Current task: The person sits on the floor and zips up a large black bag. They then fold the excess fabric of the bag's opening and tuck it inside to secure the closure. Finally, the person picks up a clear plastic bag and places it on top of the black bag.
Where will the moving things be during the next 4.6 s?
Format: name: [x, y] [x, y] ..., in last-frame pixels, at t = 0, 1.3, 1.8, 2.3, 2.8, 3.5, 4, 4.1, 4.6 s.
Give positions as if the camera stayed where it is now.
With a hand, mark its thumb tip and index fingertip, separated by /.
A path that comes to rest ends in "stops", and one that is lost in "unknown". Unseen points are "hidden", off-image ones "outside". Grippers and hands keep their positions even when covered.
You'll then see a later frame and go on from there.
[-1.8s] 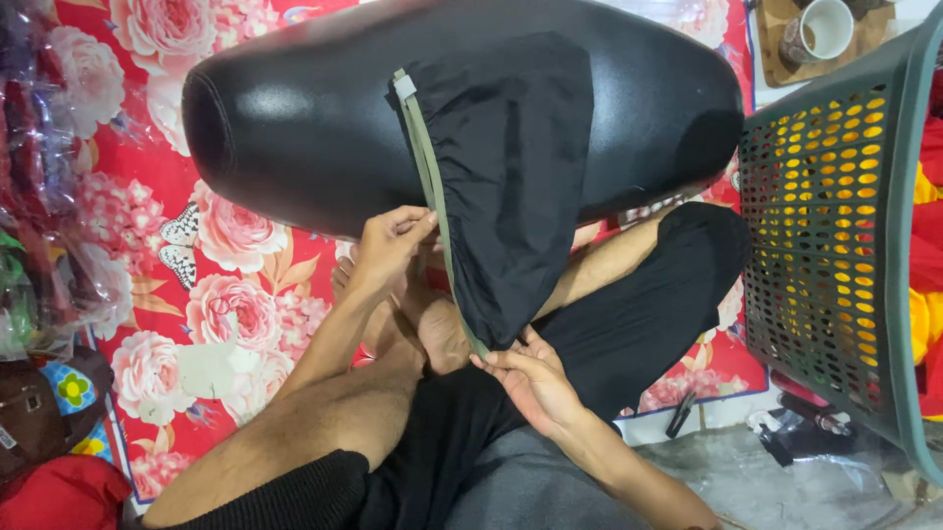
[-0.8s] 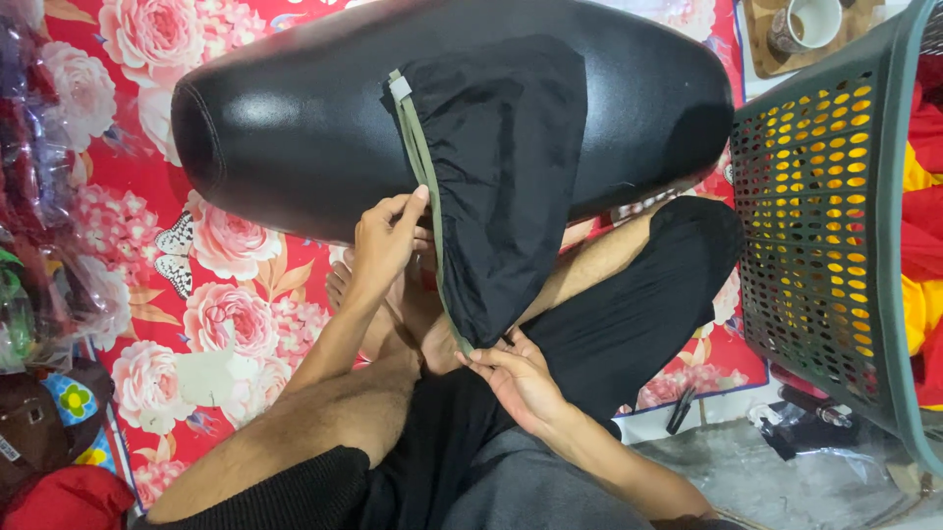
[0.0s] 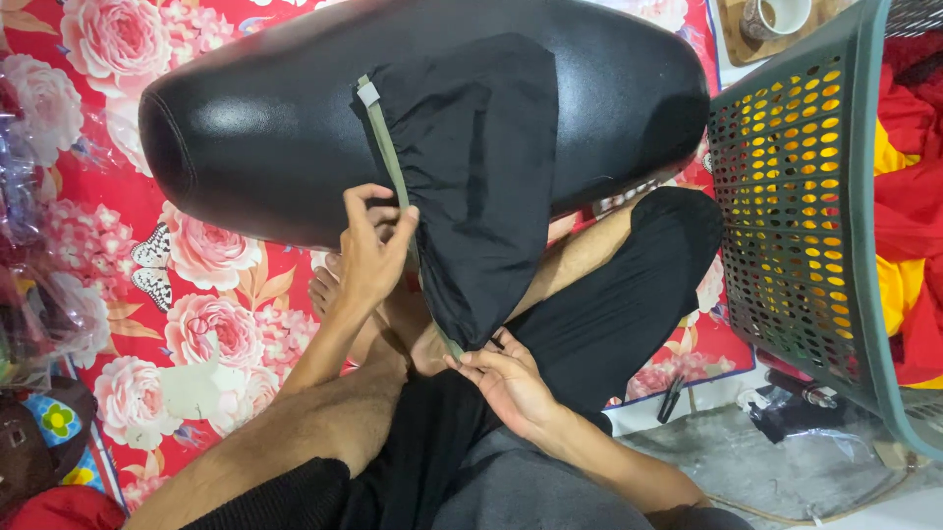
black fabric cover with green trim: [474, 177] [475, 175] [473, 178] [473, 180] [468, 162] [462, 155] [466, 150] stops
left hand: [415, 214]/[388, 200] [438, 331]/[449, 298] [438, 333]/[442, 300] [435, 319]/[437, 295] [426, 243]/[422, 258] [412, 219]/[408, 246] [408, 208]/[409, 237] [410, 208]/[410, 236] [402, 208]/[399, 236]
right hand: [465, 357]/[480, 336] [489, 338]/[535, 311] [495, 323]/[483, 311] [490, 330]/[486, 309] [503, 212]/[491, 220] [469, 219]/[499, 178] [506, 235]/[525, 214] [514, 227]/[522, 215] [535, 187]/[535, 173]

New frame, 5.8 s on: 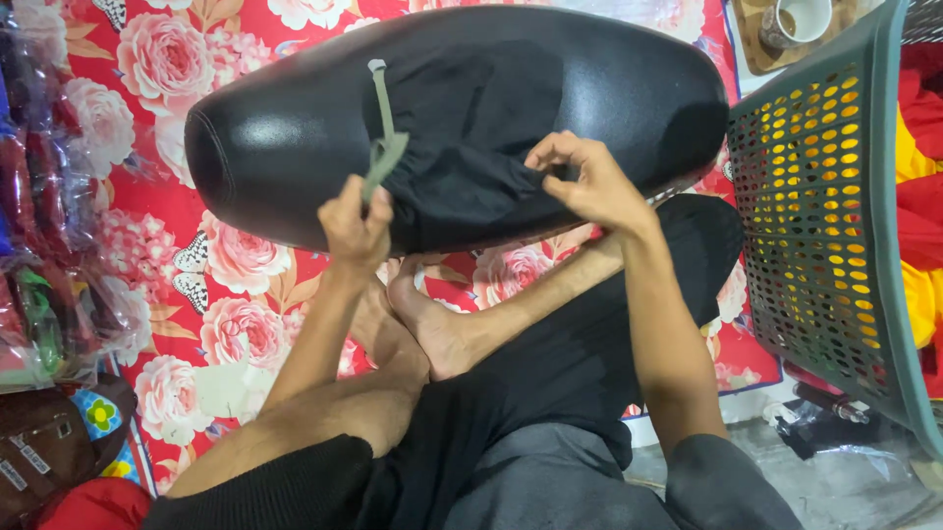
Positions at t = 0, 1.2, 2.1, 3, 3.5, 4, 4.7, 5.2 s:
black fabric cover with green trim: [466, 147] [464, 143] [468, 138] [470, 140] [470, 136] [470, 121] [485, 111] [486, 110]
left hand: [380, 188]/[370, 210] [406, 209]/[397, 202] [400, 230]/[388, 199] [466, 237]/[473, 192] [473, 244]/[442, 173] [444, 218]/[409, 136] [440, 100]/[412, 76] [425, 79]/[415, 86]
right hand: [536, 187]/[527, 169] [426, 153]/[424, 136] [411, 134]/[417, 125] [423, 137]/[424, 132] [493, 229]/[477, 192] [503, 131]/[498, 124] [531, 120]/[551, 99] [548, 106]/[577, 90]

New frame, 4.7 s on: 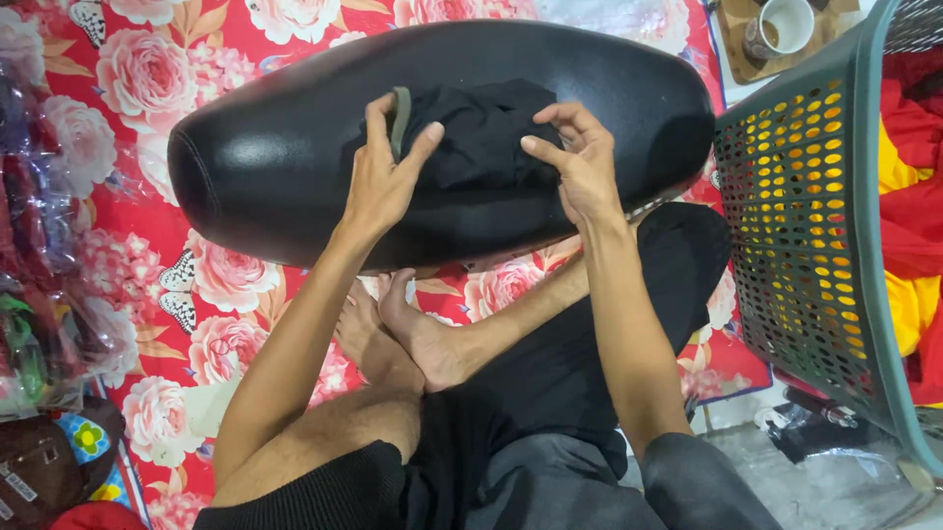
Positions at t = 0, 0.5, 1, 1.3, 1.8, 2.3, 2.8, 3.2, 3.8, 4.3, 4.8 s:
left hand: [429, 127]/[401, 102] [414, 106]/[404, 110] [406, 120]/[406, 130] [397, 121]/[398, 139] [410, 119]/[405, 162] [410, 114]/[404, 168] [421, 110]/[394, 94] [457, 161]/[406, 140] [448, 145]/[425, 113] [445, 148]/[411, 117] [426, 129]/[405, 127]
right hand: [521, 144]/[541, 123] [537, 130]/[566, 113] [520, 148]/[535, 133] [545, 111]/[561, 112] [523, 132]/[550, 102] [504, 155]/[525, 85] [503, 135]/[511, 121] [510, 122]/[528, 96] [520, 118]/[538, 81] [531, 98]/[535, 73] [528, 84]/[539, 101]

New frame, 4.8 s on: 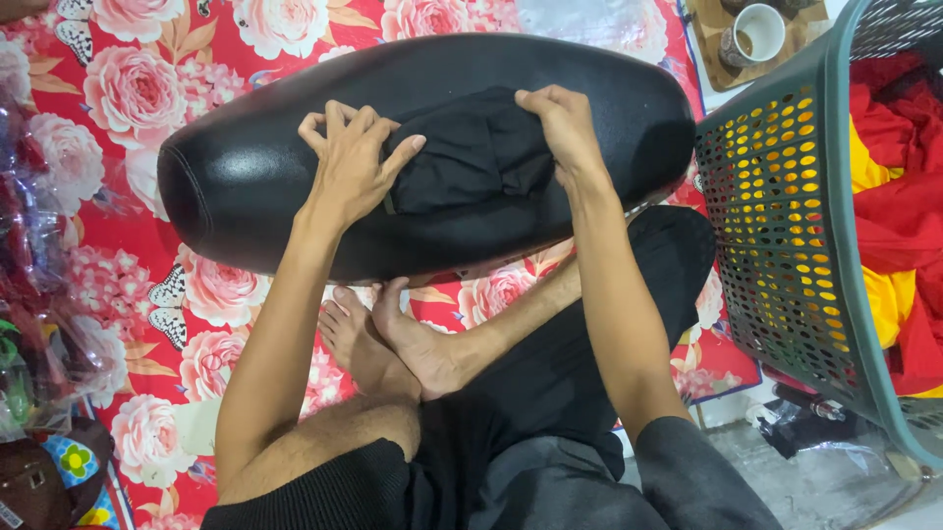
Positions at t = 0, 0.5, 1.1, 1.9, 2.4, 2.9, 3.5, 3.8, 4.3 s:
left hand: [421, 140]/[400, 138] [422, 134]/[398, 133] [435, 167]/[406, 152] [428, 137]/[397, 133] [422, 122]/[390, 129] stops
right hand: [519, 94]/[529, 110] [523, 82]/[529, 87] [498, 114]/[517, 119] [492, 103]/[495, 102] [477, 91]/[491, 92] [564, 58]/[543, 66] [523, 177]/[543, 151] [530, 187]/[550, 144] [577, 153]/[573, 143]

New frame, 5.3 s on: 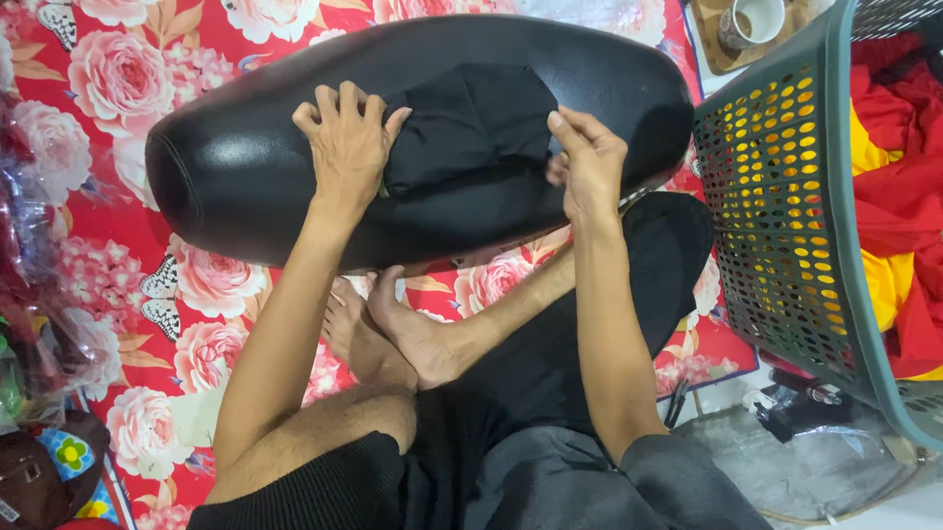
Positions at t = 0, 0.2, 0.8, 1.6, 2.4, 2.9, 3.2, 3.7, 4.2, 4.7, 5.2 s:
black fabric cover with green trim: [466, 130] [466, 129] [460, 134] [448, 134] [459, 129] [438, 126] [431, 143] [440, 144] [442, 149] stops
left hand: [408, 108]/[374, 117] [407, 106]/[373, 118] [407, 109]/[373, 119] [403, 142]/[367, 113] [499, 226]/[506, 202] [433, 167]/[369, 135] [355, 106]/[345, 104] [346, 104]/[346, 113] [353, 109]/[351, 136] [363, 90]/[358, 116] [423, 164]/[403, 160]
right hand: [550, 117]/[555, 113] [553, 111]/[556, 108] [436, 130]/[443, 72] [446, 136]/[443, 86] [507, 135]/[509, 132] [470, 117]/[478, 112] [463, 127]/[471, 122] [467, 123]/[471, 115] [457, 124]/[467, 118] [458, 132]/[467, 124] [468, 131]/[475, 123]

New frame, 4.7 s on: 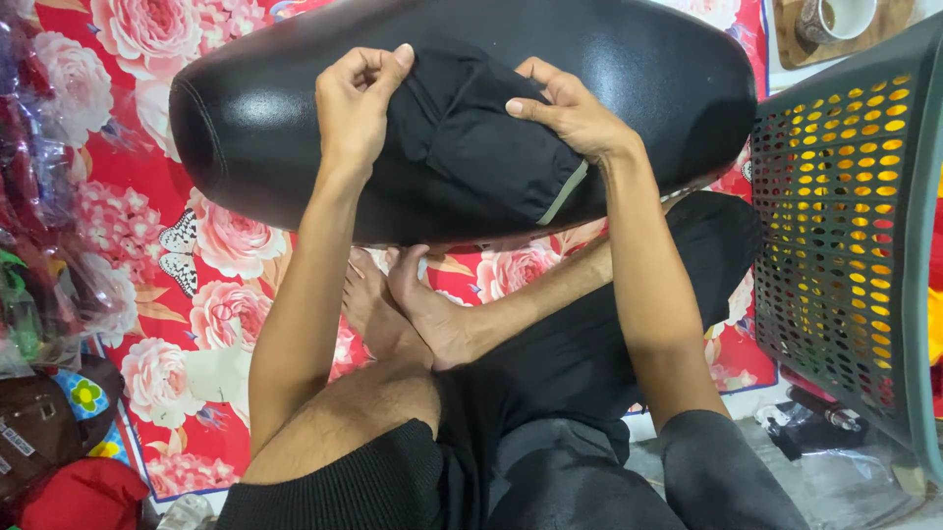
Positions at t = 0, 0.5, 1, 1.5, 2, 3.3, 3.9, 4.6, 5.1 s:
black fabric cover with green trim: [486, 130] [487, 130] [476, 121] [474, 124] [503, 134] [504, 85] [502, 93] [499, 86] [498, 76]
left hand: [408, 48]/[399, 77] [469, 140]/[447, 133] [459, 162]/[459, 150] [422, 146]/[419, 150] [453, 159]/[459, 147] [421, 152]/[394, 141] [407, 70]/[398, 76] [415, 2]/[390, 43] outside/[383, 36]
right hand: [506, 105]/[516, 96] [518, 105]/[526, 96] [519, 98]/[527, 94] [532, 93]/[533, 81] [521, 229]/[582, 215] [577, 140]/[600, 128] [610, 82]/[605, 127] [616, 37]/[634, 97] [621, 19]/[629, 78]

